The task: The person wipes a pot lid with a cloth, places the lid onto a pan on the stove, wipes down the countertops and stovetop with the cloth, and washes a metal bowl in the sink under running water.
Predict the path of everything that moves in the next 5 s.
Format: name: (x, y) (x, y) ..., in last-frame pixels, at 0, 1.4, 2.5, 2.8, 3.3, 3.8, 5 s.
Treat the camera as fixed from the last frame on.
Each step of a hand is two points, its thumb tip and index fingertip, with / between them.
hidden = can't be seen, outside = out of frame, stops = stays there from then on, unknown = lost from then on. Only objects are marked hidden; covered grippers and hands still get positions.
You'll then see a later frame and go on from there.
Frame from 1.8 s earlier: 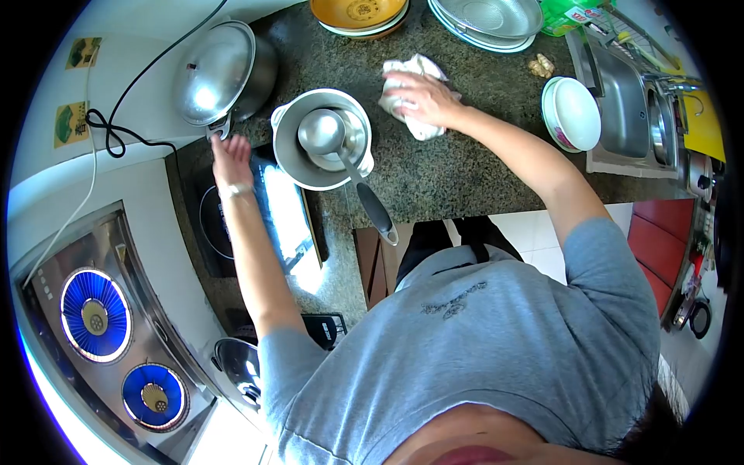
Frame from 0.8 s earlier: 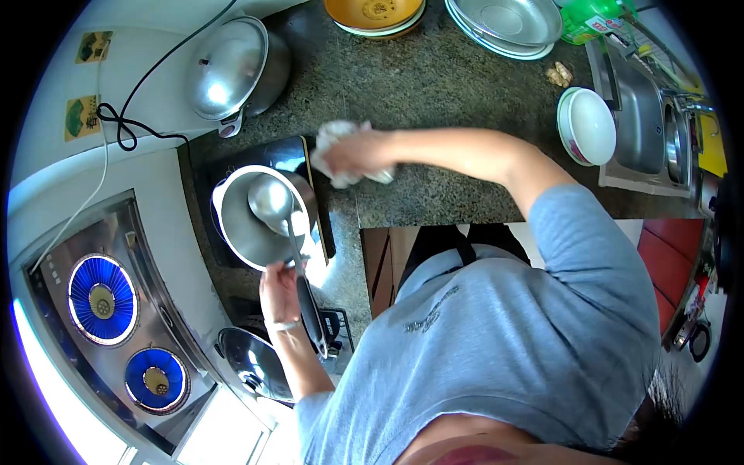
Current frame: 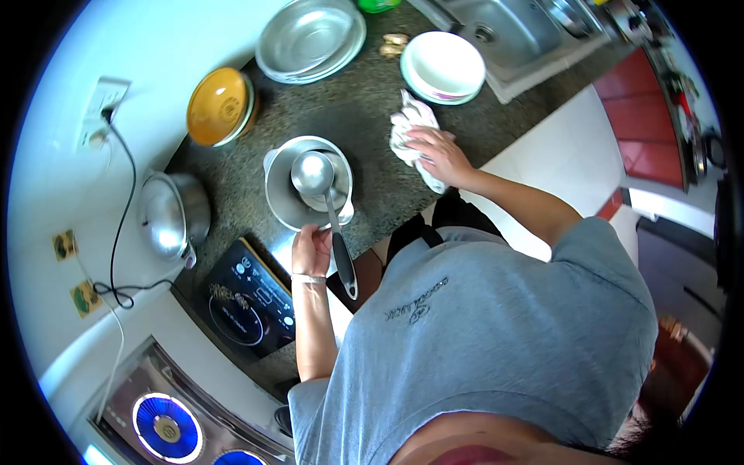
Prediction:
white cloth: (416, 137) (586, 61) outside (508, 10) outside (470, 23) (520, 62)
open metal pot with ladle: (309, 184) (340, 123) stops
left hand: (313, 225)/(321, 220) (464, 144)/(468, 148) (554, 89)/(552, 92) (550, 93)/(547, 97) (527, 132)/(522, 134) (530, 119)/(524, 122) (530, 91)/(526, 93)
right hand: (422, 158)/(410, 144) (583, 60)/(577, 45) outside outside outside (481, 40)/(468, 27) (522, 79)/(513, 76)

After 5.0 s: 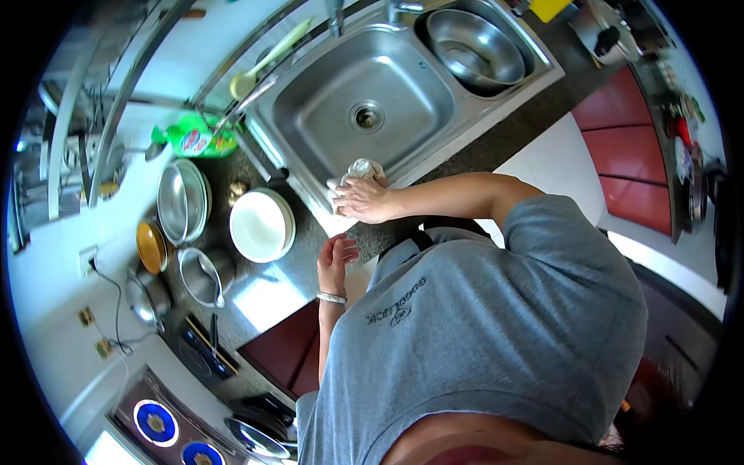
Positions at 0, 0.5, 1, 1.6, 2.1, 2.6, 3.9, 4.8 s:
white cloth: (358, 181) (493, 98) (542, 70) (501, 11) (426, 22) (482, 61) (469, 49) (490, 54)
large stainless steel bowl: (474, 48) (474, 48) (472, 49) (472, 62) (404, 116) (390, 108) (401, 112) (394, 106)
left hand: (338, 240)/(345, 235) (371, 177)/(376, 176) (464, 58)/(440, 54) (446, 66)/(418, 54) (393, 169)/(356, 165) (378, 155)/(347, 151) (390, 160)/(355, 158) (385, 155)/(350, 152)
right hand: (351, 210)/(345, 205) (484, 115)/(475, 112) (555, 62)/(551, 49) (504, 12)/(494, 4) (416, 36)/(408, 24) (489, 50)/(480, 49) (445, 39)/(443, 36) (494, 70)/(487, 63)

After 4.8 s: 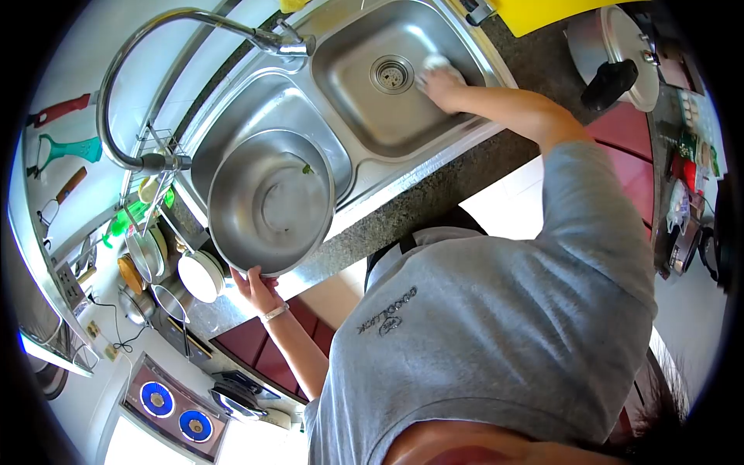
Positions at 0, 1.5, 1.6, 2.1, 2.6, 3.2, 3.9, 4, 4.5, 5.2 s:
white cloth: (436, 70) (358, 106) (374, 126) (307, 152) (422, 76) (376, 130) (309, 57) (318, 67) (274, 174) (250, 209)
large stainless steel bowl: (271, 202) (268, 231) (266, 230) (259, 239) (258, 242) (246, 252) (243, 196) (244, 193) (249, 183) (249, 187)
chrome faucet lever: (296, 48) (296, 48) (296, 48) (296, 48) (296, 48) (296, 48) (270, 41) (277, 56) (272, 68) (272, 68)
left hand: (257, 268)/(236, 256) (263, 296)/(242, 286) (262, 296)/(242, 286) (257, 302)/(245, 297) (259, 308)/(244, 300) (248, 311)/(226, 306) (218, 233)/(197, 227) (222, 231)/(200, 219) (229, 213)/(209, 198) (223, 215)/(205, 195)
right hand: (438, 92)/(430, 81) (361, 112)/(347, 89) (372, 128)/(360, 107) (311, 140)/(309, 134) (427, 85)/(424, 61) (365, 118)/(365, 126) (282, 40)/(284, 18) (291, 51)/(289, 28) (276, 144)/(271, 148) (253, 214)/(247, 213)

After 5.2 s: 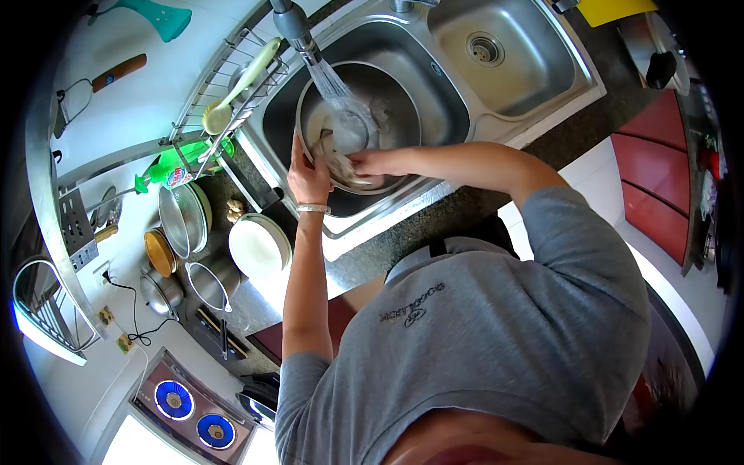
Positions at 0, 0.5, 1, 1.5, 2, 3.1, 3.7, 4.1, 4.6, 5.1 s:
white cloth: (343, 163) (384, 88) (327, 149) (378, 116) (360, 167) (365, 164) (373, 138) (348, 189) (399, 97) (435, 118)
large stainless steel bowl: (358, 127) (357, 128) (358, 126) (352, 133) (342, 126) (343, 133) (345, 117) (340, 138) (350, 137) (360, 140)
left hand: (317, 158)/(296, 132) (316, 157)/(298, 127) (316, 155)/(298, 122) (309, 155)/(292, 121) (291, 146)/(280, 115) (293, 152)/(286, 147) (351, 180)/(313, 174) (298, 153)/(287, 125) (298, 131)/(292, 104) (293, 166)/(294, 159)
right hand: (347, 168)/(336, 168) (378, 81)/(378, 82) (334, 160)/(323, 148) (382, 118)/(379, 114) (373, 175)/(357, 170) (382, 172)/(360, 172) (382, 148)/(364, 148) (348, 188)/(324, 181) (415, 124)/(416, 118) (411, 109)/(414, 116)

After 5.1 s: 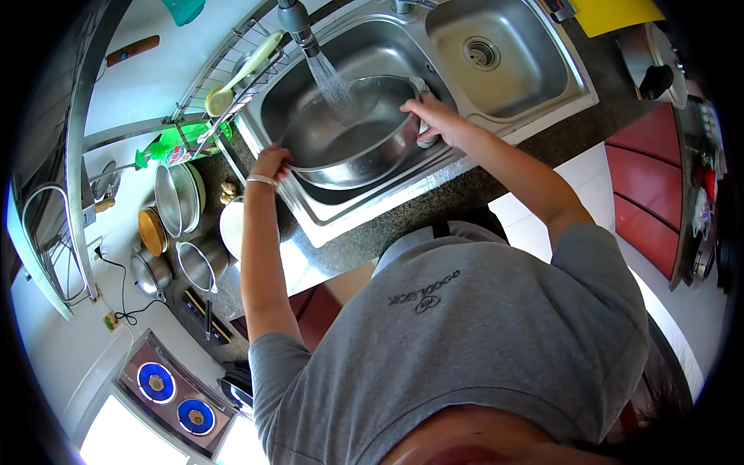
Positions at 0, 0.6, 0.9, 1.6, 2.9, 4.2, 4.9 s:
white cloth: (424, 114) (423, 124) (423, 124) (408, 107) (408, 106) (425, 87) (368, 82)
large stainless steel bowl: (351, 131) (335, 136) (347, 143) (320, 131) (336, 133) (314, 133) (353, 119)
left hand: (286, 153)/(288, 147) (293, 167)/(263, 156) (323, 143)/(299, 147) (270, 107)/(294, 119) (263, 137)/(282, 125) (314, 126)/(312, 126) (392, 164)/(389, 151)
right hand: (401, 104)/(404, 111) (391, 101)/(384, 100) (387, 90)/(382, 94) (396, 109)/(408, 91) (401, 107)/(388, 115) (430, 65)/(424, 65) (381, 65)/(370, 68)

